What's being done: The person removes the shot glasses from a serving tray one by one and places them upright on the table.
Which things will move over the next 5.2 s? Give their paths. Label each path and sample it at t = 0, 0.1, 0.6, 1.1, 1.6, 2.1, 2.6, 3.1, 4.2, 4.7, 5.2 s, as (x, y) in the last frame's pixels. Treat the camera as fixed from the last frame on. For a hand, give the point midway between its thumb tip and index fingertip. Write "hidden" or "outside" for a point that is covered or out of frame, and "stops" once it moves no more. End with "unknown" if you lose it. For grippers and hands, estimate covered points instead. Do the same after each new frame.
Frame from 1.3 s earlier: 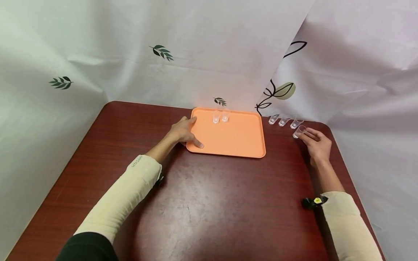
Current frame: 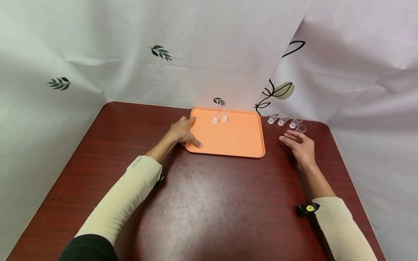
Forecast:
clear shot glass: (225, 116) (225, 116) (225, 116) (225, 116) (225, 116) (225, 116) (225, 116) (227, 116) (233, 124) (240, 126) (249, 128)
right hand: (283, 133) (281, 132) (270, 126) (256, 121) (243, 118) (233, 115) (224, 114) (223, 115) (231, 120) (239, 122) (247, 125)

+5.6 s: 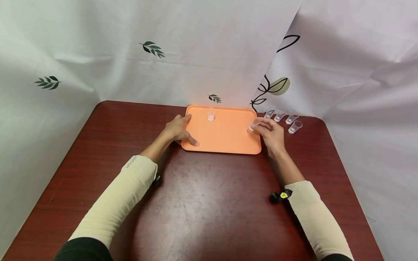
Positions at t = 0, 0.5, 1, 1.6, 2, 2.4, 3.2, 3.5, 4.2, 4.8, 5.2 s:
clear shot glass: (253, 125) (268, 124) (276, 125) (283, 126) stops
right hand: (252, 121) (268, 120) (277, 121) (284, 122) (283, 126) (283, 131) (254, 121) (236, 117) (215, 113) (206, 112) (205, 113)

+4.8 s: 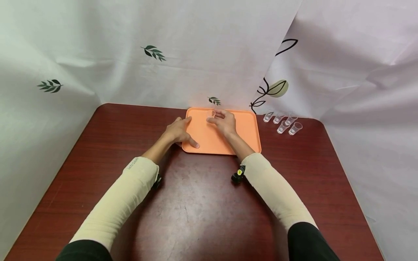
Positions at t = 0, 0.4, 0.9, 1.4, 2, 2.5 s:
clear shot glass: (211, 116) (212, 117) (220, 119) (235, 124) (259, 124) (266, 125)
right hand: (207, 114) (205, 115) (215, 117) (231, 120) (257, 118) (266, 119)

